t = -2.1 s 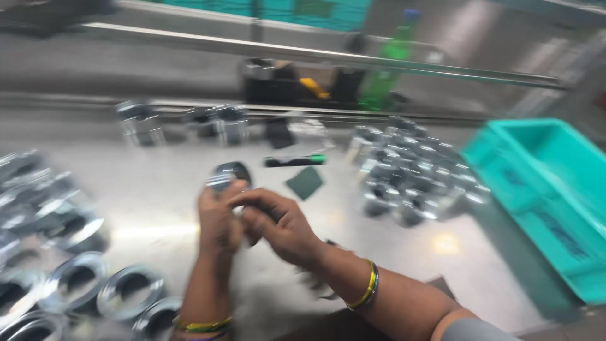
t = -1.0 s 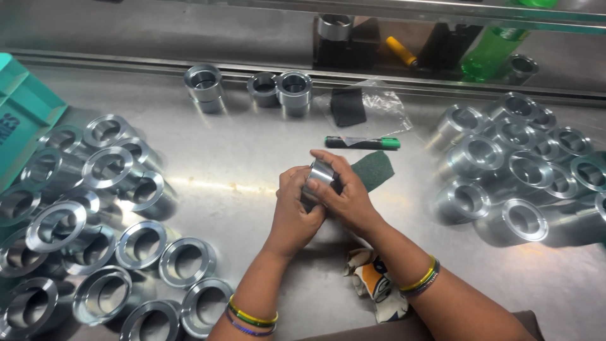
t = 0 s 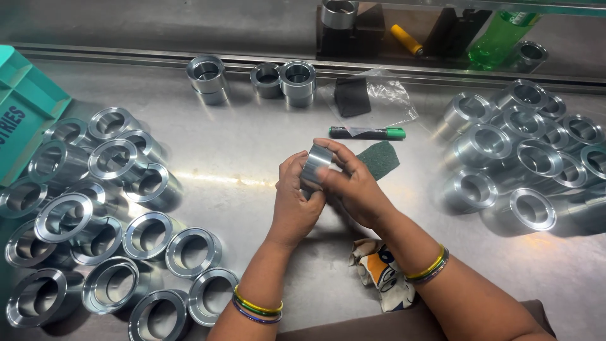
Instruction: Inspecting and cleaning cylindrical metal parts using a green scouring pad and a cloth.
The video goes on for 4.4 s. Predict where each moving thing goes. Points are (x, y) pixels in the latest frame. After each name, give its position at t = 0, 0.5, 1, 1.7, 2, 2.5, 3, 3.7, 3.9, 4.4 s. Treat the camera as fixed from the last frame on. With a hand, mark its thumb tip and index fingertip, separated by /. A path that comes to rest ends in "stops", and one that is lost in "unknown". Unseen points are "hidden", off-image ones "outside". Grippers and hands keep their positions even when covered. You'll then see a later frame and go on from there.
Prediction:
shiny steel ring: (317, 167) (297, 165) (340, 212) (430, 146) stops
shiny steel ring: (194, 255) (194, 255) (194, 255) (223, 215) (259, 171) (307, 171) (332, 177) stops
left hand: (324, 190)/(319, 159) (282, 163)/(288, 162) (314, 172)/(301, 180) (294, 193)/(264, 182) (297, 186)/(267, 160) (314, 184)/(307, 171) (329, 201)/(327, 179) (330, 205)/(328, 171) (332, 204)/(329, 172) (328, 205)/(327, 167)
right hand: (329, 164)/(317, 148) (327, 161)/(314, 165) (344, 224)/(353, 217) (341, 185)/(342, 165) (324, 193)/(319, 182) (333, 165)/(309, 183) (338, 167)/(322, 159) (342, 158)/(322, 159) (330, 177)/(323, 151) (343, 152)/(320, 161)

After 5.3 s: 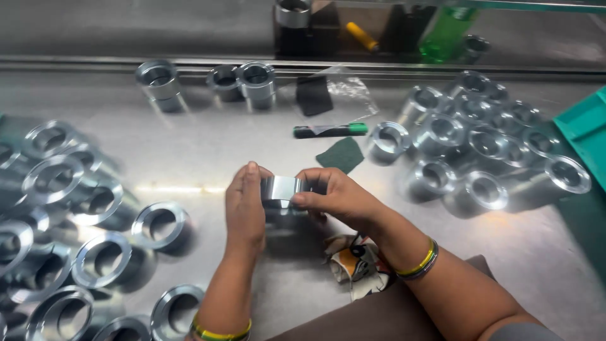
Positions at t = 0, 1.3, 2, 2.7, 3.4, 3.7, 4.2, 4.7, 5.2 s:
shiny steel ring: (282, 192) (407, 123) stops
shiny steel ring: (161, 227) (280, 178) (310, 188) (304, 185) (294, 190) (278, 187) (257, 197) (258, 208) (264, 204)
left hand: (251, 165)/(272, 180) (287, 187)/(276, 187) (307, 211)/(306, 178) (307, 208)/(305, 175) (302, 203)/(301, 178) (249, 172)/(271, 176) (239, 171)/(263, 159) (210, 179)/(277, 161) (254, 174)/(280, 171)
right hand: (301, 193)/(295, 191) (311, 179)/(311, 168) (310, 165)/(298, 164) (309, 173)/(298, 162) (315, 163)/(300, 164) (312, 171)/(298, 177) (298, 210)/(284, 179) (298, 210)/(293, 204) (326, 171)/(326, 160)

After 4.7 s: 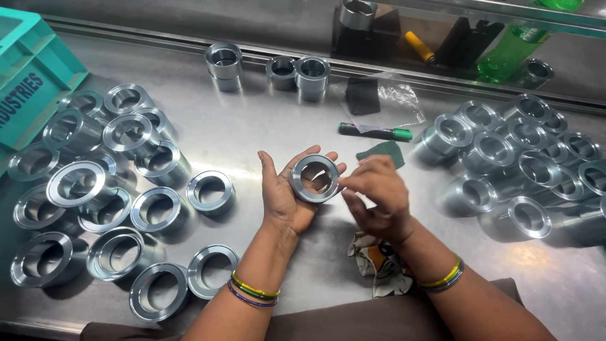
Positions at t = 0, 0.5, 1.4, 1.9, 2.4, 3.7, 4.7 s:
green scouring pad: (383, 153) (378, 161) (361, 170) (370, 160) (335, 173) (317, 202) (325, 182)
left hand: (256, 153)/(319, 148) (295, 157)/(319, 158) (282, 152)/(331, 161) (278, 153)/(326, 161) (279, 153)/(327, 161) (307, 159)/(324, 165) (313, 160)/(325, 167)
right hand: (337, 196)/(335, 188) (367, 165)/(368, 154) (355, 186)/(367, 153) (375, 173)/(355, 146) (344, 188)/(327, 160) (340, 204)/(306, 188) (344, 188)/(315, 173)

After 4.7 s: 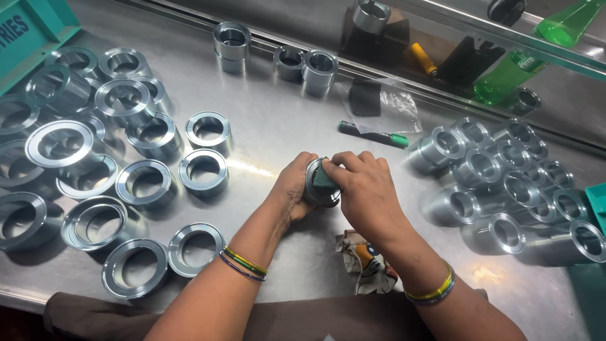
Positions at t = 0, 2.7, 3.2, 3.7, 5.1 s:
shiny steel ring: (321, 182) (286, 158) (290, 160) (296, 167) (305, 162)
green scouring pad: (325, 177) (327, 202) (327, 202) (327, 202) (336, 183)
left hand: (314, 153)/(326, 162) (264, 133)/(296, 143) (258, 133)/(300, 146) (259, 135)/(306, 151) (282, 136)/(312, 151)

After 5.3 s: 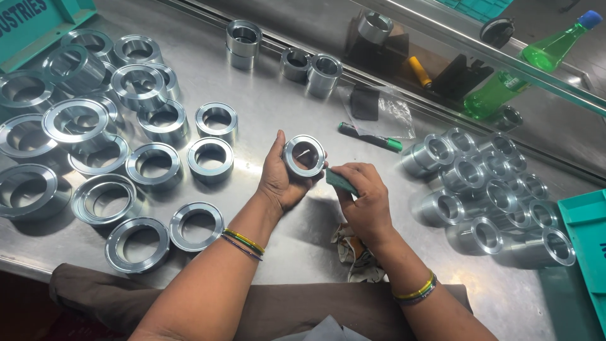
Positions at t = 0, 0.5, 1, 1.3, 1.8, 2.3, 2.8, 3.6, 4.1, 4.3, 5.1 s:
shiny steel ring: (304, 157) (308, 162) (310, 162) (308, 160) (312, 162) (314, 170) (320, 165) (316, 166) (319, 167) (306, 161) (316, 161)
green scouring pad: (341, 181) (324, 173) (321, 186) (322, 179) (310, 172) (317, 163) (328, 177) (318, 170) (343, 188) (349, 215) (349, 215)
left hand: (278, 131)/(313, 144) (291, 135)/(311, 148) (292, 136)/(310, 147) (291, 135)/(313, 146) (302, 141)/(321, 152) (305, 141)/(324, 153) (306, 140)/(323, 154) (306, 143)/(326, 155) (304, 142)/(323, 156) (289, 141)/(320, 151) (296, 142)/(323, 148)
right hand: (334, 185)/(333, 168) (337, 180)/(326, 163) (333, 187)/(321, 173) (332, 184)/(323, 170) (317, 171)/(309, 156) (326, 168)/(317, 153) (336, 178)/(328, 163) (322, 177)/(314, 159) (339, 193)/(336, 186) (342, 216)/(336, 185) (313, 187)/(327, 142)

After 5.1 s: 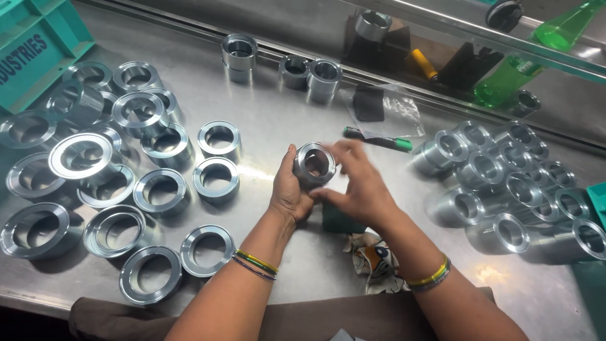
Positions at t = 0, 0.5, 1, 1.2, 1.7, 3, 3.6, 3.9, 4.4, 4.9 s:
shiny steel ring: (314, 165) (416, 183) (435, 185) stops
shiny steel ring: (220, 141) (220, 141) (270, 155) (308, 149) (324, 153) (326, 155) (328, 155) (325, 154) (303, 152) (353, 192)
green scouring pad: (341, 218) (341, 218) (341, 218) (341, 218) (341, 218) (341, 218) (341, 218) (341, 218) (334, 219) (383, 175)
left hand: (293, 146)/(321, 149) (297, 155)/(265, 126) (295, 167)/(278, 160) (316, 159)/(309, 153) (330, 177)/(327, 154) (328, 181)/(327, 153) (329, 180)/(329, 151) (338, 174)/(329, 151) (321, 162)/(308, 156) (343, 207)/(350, 185)
right hand: (314, 192)/(323, 145) (402, 192)/(407, 185) (340, 155)/(340, 152) (345, 148)/(332, 149) (339, 153)/(321, 142) (343, 153)/(326, 139) (348, 142)/(325, 151) (345, 143)/(321, 161) (337, 228)/(331, 195) (376, 142)/(365, 151)

